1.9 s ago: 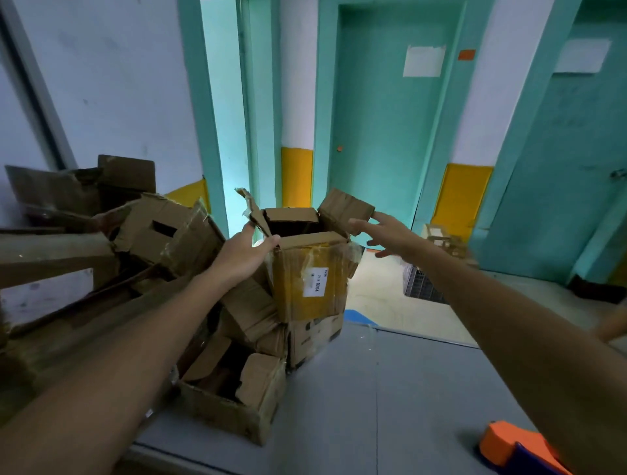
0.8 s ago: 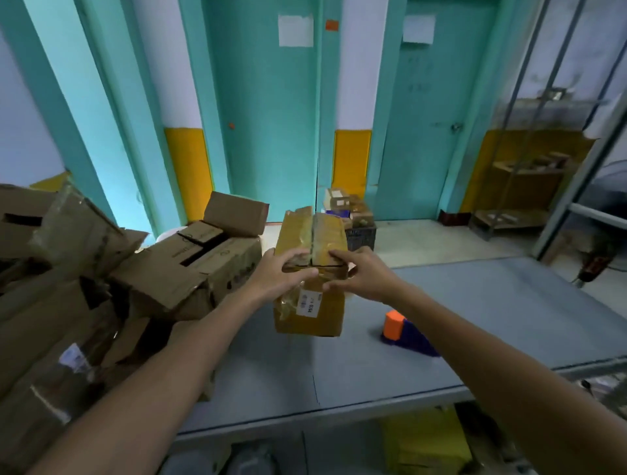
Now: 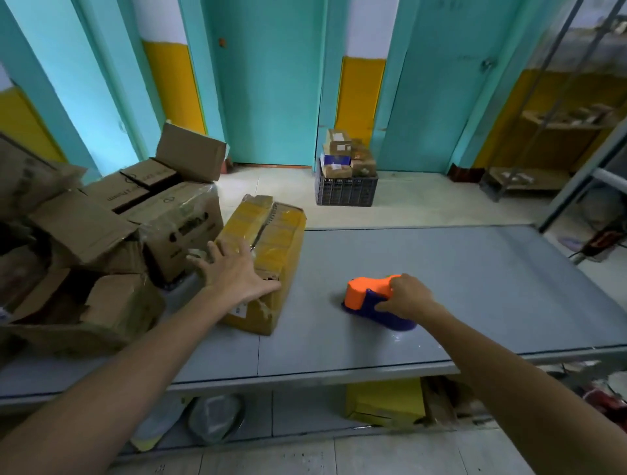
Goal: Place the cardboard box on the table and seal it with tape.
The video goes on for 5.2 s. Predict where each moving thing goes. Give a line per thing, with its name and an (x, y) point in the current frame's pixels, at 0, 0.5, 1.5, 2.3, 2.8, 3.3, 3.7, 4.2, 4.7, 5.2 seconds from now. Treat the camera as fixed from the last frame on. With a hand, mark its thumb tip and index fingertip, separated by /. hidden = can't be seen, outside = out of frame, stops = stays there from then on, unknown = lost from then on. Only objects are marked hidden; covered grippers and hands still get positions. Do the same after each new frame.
yellow-taped cardboard box: (259, 262) (277, 270) (300, 285) stops
orange and blue tape dispenser: (380, 301) (388, 288) (319, 225) (288, 208) (281, 206) (298, 218) (308, 222) (280, 211) (264, 194) (273, 201)
left hand: (284, 282)/(241, 234) (274, 293)/(258, 260) (278, 294)/(260, 238) (271, 237)/(222, 220) (302, 241)/(305, 229) (304, 238)/(311, 230) (290, 264)/(295, 250) (227, 221)/(239, 225) (225, 214)/(239, 220) (215, 228)/(216, 233)
right hand: (376, 305)/(392, 296) (404, 296)/(396, 282) (319, 235)/(307, 188) (284, 207)/(274, 180) (277, 215)/(271, 186) (292, 232)/(278, 199) (301, 230)/(287, 198) (286, 225)/(264, 200) (284, 202)/(258, 193) (277, 214)/(257, 202)

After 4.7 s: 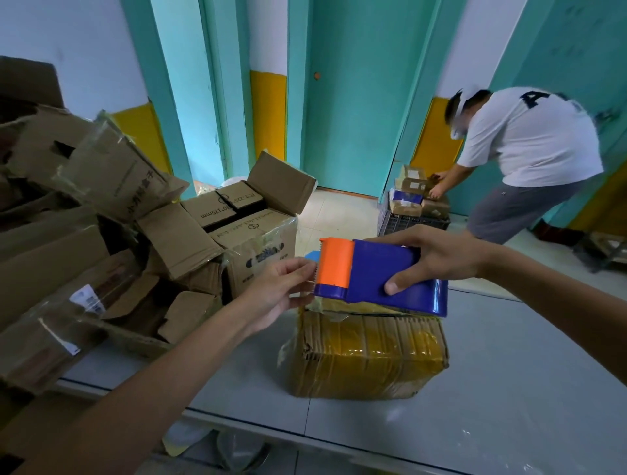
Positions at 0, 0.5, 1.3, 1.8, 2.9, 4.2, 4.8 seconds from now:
yellow-taped cardboard box: (369, 345) (369, 345) (369, 345) (369, 345) (370, 340) (378, 334) (379, 332)
orange and blue tape dispenser: (382, 277) (380, 277) (406, 292) (389, 305) (412, 293) (534, 310) (507, 325)
left hand: (315, 265)/(325, 271) (299, 273)/(298, 279) (266, 303)/(269, 308) (291, 342)/(283, 335) (344, 362)/(338, 277) (358, 361)/(342, 282) (360, 361)/(345, 283)
right hand: (391, 278)/(354, 251) (371, 279)/(350, 258) (392, 296)/(380, 285) (372, 307)/(363, 297) (408, 304)/(385, 289) (548, 317)/(502, 304) (509, 332)/(481, 318)

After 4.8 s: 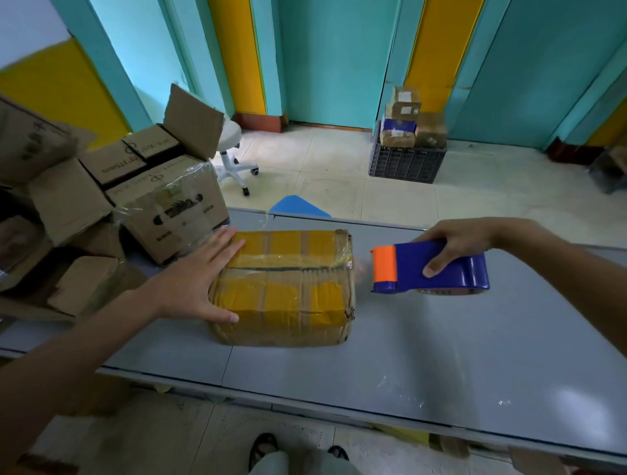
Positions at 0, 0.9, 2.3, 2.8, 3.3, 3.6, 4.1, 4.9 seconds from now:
yellow-taped cardboard box: (282, 286) (273, 267) (281, 244) (268, 248) stops
orange and blue tape dispenser: (429, 268) (389, 261) (379, 206) (310, 208) (288, 214) (336, 229) (350, 247) (341, 260)
left hand: (241, 320)/(246, 235) (231, 293)/(247, 215) (298, 288)/(307, 228) (256, 205)/(272, 210) (241, 205)/(246, 212) (200, 228)/(204, 234) (214, 263)/(215, 275) (283, 239)/(283, 209)
right hand: (425, 277)/(407, 261) (374, 269)/(361, 247) (369, 212)/(361, 175) (316, 211)/(297, 187) (292, 216)/(281, 199) (334, 234)/(323, 221) (338, 263)/(336, 240) (334, 268)/(325, 252)

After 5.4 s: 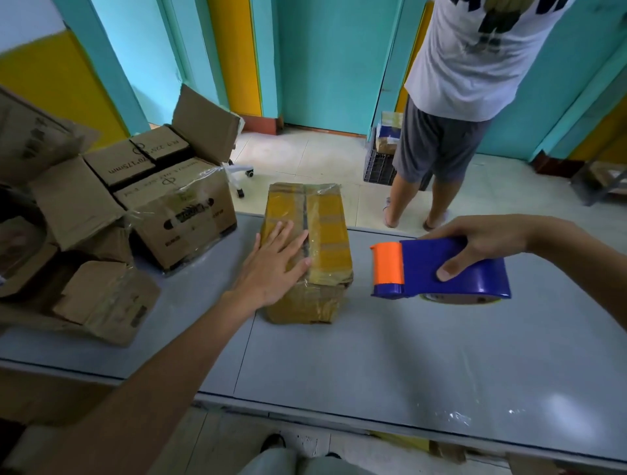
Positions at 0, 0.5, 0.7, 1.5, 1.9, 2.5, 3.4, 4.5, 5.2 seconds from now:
orange and blue tape dispenser: (440, 269) (426, 289) (401, 289) (396, 303) (398, 298) (399, 303) stops
left hand: (310, 256)/(307, 224) (312, 254)/(308, 224) (310, 255)/(307, 223) (312, 254)/(309, 224) (313, 252)/(308, 222) (285, 244)/(279, 215) (289, 291)/(267, 267) (278, 297)/(282, 258) (332, 274)/(315, 237)
right hand: (442, 277)/(416, 263) (425, 295)/(407, 283) (401, 296)/(385, 284) (388, 301)/(378, 293) (381, 304)/(372, 277) (384, 307)/(400, 273) (341, 307)/(352, 296) (329, 269)/(335, 239) (393, 327)/(398, 273)

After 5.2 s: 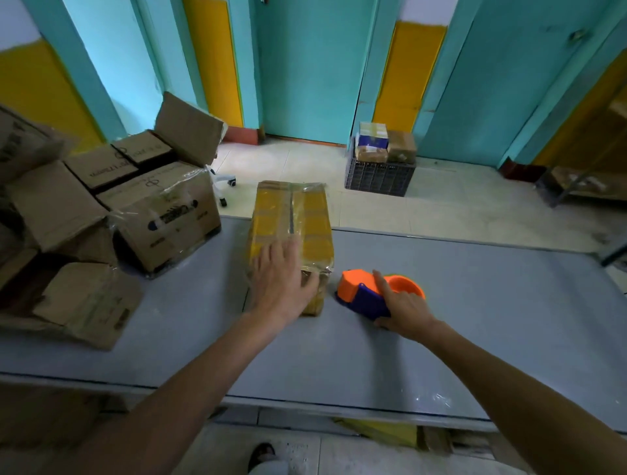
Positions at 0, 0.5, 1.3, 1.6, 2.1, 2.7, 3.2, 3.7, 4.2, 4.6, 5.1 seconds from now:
yellow-taped cardboard box: (291, 245) (289, 247) (267, 296) (292, 277) (284, 275) (284, 275) (284, 275) (284, 275) (290, 269) (293, 268) (297, 267)
orange and blue tape dispenser: (380, 295) (406, 272) (403, 275) (370, 277) (309, 255) (334, 304) (357, 307) (358, 306) (384, 311) (441, 315) (377, 329)
left hand: (315, 265)/(298, 232) (325, 277)/(304, 257) (255, 267)/(226, 238) (271, 254)/(257, 232) (256, 241)/(270, 234) (186, 279)/(185, 286) (227, 272)/(222, 275) (223, 249)/(229, 237) (293, 274)/(301, 241) (293, 271)/(300, 242) (301, 273)/(306, 240)
right hand: (375, 318)/(378, 267) (406, 293)/(399, 244) (409, 298)/(384, 251) (378, 300)/(355, 253) (323, 284)/(302, 243) (347, 322)/(330, 295) (373, 327)/(364, 307) (370, 327)/(358, 307) (400, 331)/(380, 311) (462, 337)/(429, 315) (380, 348)/(369, 334)

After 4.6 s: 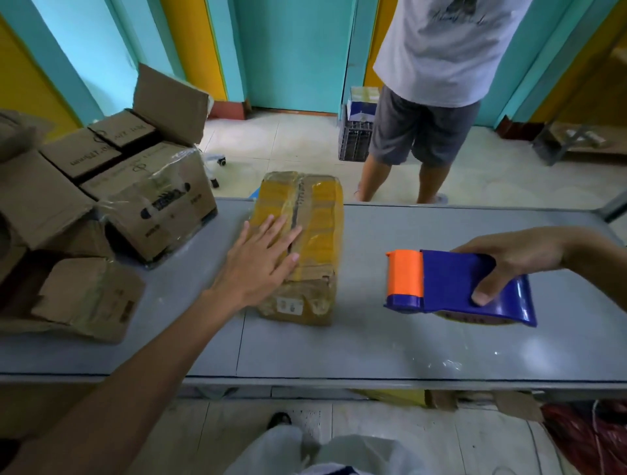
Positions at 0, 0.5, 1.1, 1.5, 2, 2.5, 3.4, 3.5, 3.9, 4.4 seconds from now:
yellow-taped cardboard box: (298, 248) (302, 246) (300, 248) (298, 247) (298, 247) (298, 246) (296, 242) (294, 243) (298, 240) (331, 172)
orange and blue tape dispenser: (459, 287) (389, 305) (393, 297) (399, 277) (400, 286) stops
left hand: (299, 251)/(303, 219) (307, 253)/(308, 218) (308, 252)/(309, 218) (306, 247)/(298, 212) (251, 260)/(243, 245) (264, 285)/(262, 262) (287, 296)/(259, 255) (285, 295)/(259, 256) (284, 287)/(253, 221) (310, 222)/(286, 133)
right hand: (481, 307)/(441, 287) (392, 322)/(379, 308) (382, 316)/(376, 289) (389, 294)/(390, 247) (373, 277)/(395, 237) (327, 279)/(326, 263) (324, 275)/(329, 255) (313, 285)/(326, 258) (343, 212)/(350, 198) (365, 146)/(385, 123)

